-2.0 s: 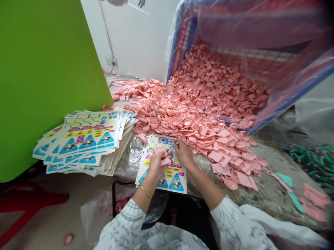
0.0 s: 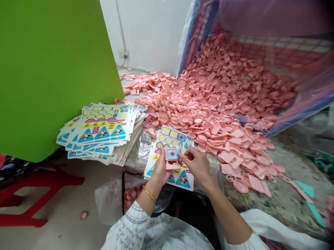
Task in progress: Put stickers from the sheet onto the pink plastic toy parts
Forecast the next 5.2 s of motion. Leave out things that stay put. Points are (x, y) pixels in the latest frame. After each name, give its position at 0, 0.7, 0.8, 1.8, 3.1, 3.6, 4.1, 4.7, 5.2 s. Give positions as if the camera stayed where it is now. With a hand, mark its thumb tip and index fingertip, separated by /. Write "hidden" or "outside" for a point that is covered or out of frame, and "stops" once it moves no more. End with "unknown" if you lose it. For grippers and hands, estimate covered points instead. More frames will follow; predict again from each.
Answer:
pink rectangular toy part: hidden hidden hidden (220, 161) (220, 161) (220, 161) (220, 159) (175, 141) (170, 144)
left hand: (162, 145)/(174, 149) (164, 147)/(176, 150) (166, 147)/(175, 151) outside unknown
right hand: (179, 153)/(185, 159) (178, 155)/(184, 161) (178, 155)/(185, 161) (233, 167)/(242, 164) (220, 162)/(215, 159) (231, 158)/(228, 158) (220, 159)/(223, 160) (191, 145)/(189, 145) (189, 141)/(187, 138)

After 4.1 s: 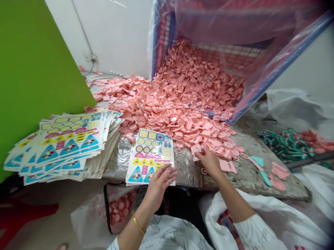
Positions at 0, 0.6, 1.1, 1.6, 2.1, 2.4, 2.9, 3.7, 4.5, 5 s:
pink rectangular toy part: (197, 151) (154, 143) (151, 146) (155, 151) (156, 150) (157, 151) (157, 150) (158, 169) (159, 170) (164, 181)
round pink toy part: hidden hidden hidden hidden hidden hidden hidden (207, 174) (207, 174) (213, 172)
blue heart sticker: (160, 138) (160, 138) (160, 138) (160, 138) (160, 138) (159, 138) (164, 123) (153, 164) (154, 166) (164, 178)
left hand: (170, 169)/(171, 164) (154, 142)/(155, 143) (151, 143)/(151, 142) (155, 148)/(153, 146) (158, 147)/(156, 146) (157, 148)/(156, 147) (156, 148)/(155, 146) (142, 155)/(157, 155) (152, 161)/(155, 160) (176, 183)/(169, 176)
right hand: (195, 151)/(198, 152) (169, 144)/(168, 144) (168, 140)/(166, 137) (167, 141)/(165, 141) (166, 140)/(166, 141) (163, 138)/(166, 141) (168, 126)/(172, 132) (161, 163)/(165, 167) (161, 165)/(166, 169) (206, 172)/(206, 168)

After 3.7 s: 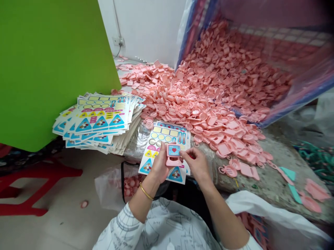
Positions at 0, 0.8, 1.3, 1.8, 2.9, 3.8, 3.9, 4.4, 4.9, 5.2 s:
pink rectangular toy part: (174, 157) (175, 158) (182, 170) hidden hidden hidden hidden hidden hidden hidden
round pink toy part: (231, 172) (231, 172) (237, 171) (239, 168) (160, 157) (157, 162) stops
blue heart sticker: (174, 151) (174, 152) (184, 165) hidden hidden hidden hidden hidden hidden hidden
left hand: (163, 140)/(177, 143) (172, 147)/(175, 147) (195, 172)/(187, 165) outside (168, 157)/(167, 157) (163, 165)/(169, 159) (162, 165)/(168, 160) stops
right hand: (180, 151)/(183, 156) (180, 153)/(183, 158) (225, 169)/(225, 166) (232, 170)/(230, 169) (172, 145)/(170, 144) (164, 143)/(162, 143) stops

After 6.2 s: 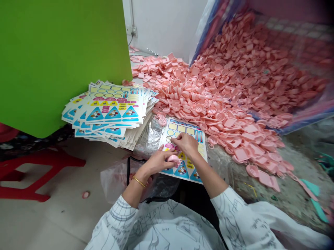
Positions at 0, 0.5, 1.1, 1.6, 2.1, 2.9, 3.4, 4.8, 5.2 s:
round pink toy part: (174, 160) (167, 151) (176, 175) (177, 175) (176, 175) (171, 177) hidden hidden hidden
round pink toy part: hidden hidden hidden (256, 172) (256, 172) (256, 172) (259, 168) (175, 152) (172, 152)
round dark-rimmed sticker: (170, 140) (188, 147) (184, 171) (178, 176) (176, 175) (171, 177) hidden hidden hidden
left hand: (177, 164)/(180, 163) (175, 154)/(172, 147) (172, 169)/(175, 166) (173, 167)/(177, 164) (173, 167)/(177, 164) (176, 174)/(168, 168) (139, 178)/(131, 171) (179, 149)/(174, 148) (176, 150)/(174, 149)
right hand: (173, 138)/(178, 142) (193, 145)/(200, 150) (188, 168)/(196, 171) (182, 170)/(190, 173) (180, 170)/(188, 173) (178, 180)/(183, 173) (254, 172)/(252, 168) (191, 145)/(188, 145) (186, 143)/(184, 143)

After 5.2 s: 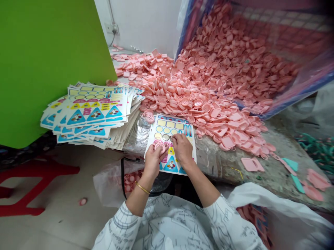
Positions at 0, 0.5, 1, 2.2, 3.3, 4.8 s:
round pink toy part: (160, 147) (160, 147) (160, 147) (164, 160) hidden hidden
round dark-rimmed sticker: (165, 138) (166, 137) (168, 126) (165, 160) hidden hidden
left hand: (164, 145)/(162, 145) (164, 145)/(161, 145) (165, 145)/(162, 144) (156, 149)/(167, 152) unknown
right hand: (174, 137)/(172, 138) (172, 138)/(172, 140) (170, 126)/(177, 129) (168, 156)/(175, 156) (222, 151)/(221, 150) (185, 156)/(182, 158)

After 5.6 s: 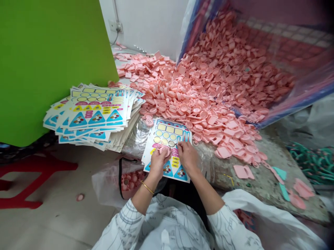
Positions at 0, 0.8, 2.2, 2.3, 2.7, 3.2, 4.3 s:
round pink toy part: (164, 151) (164, 151) (168, 158) (168, 159) (169, 159) (142, 172) hidden
round dark-rimmed sticker: (171, 144) (172, 140) (168, 158) (169, 159) (169, 159) hidden hidden
left hand: (169, 148)/(166, 149) (169, 148)/(167, 148) (163, 146)/(173, 153) (163, 146)/(173, 153) (166, 148)/(173, 154) (151, 170)/(147, 167) (169, 176)/(166, 177)
right hand: (179, 145)/(178, 145) (175, 139)/(179, 143) (171, 155)/(176, 155) (171, 155)/(176, 155) (171, 155)/(176, 155) (181, 163)/(183, 159) (229, 154)/(228, 150)

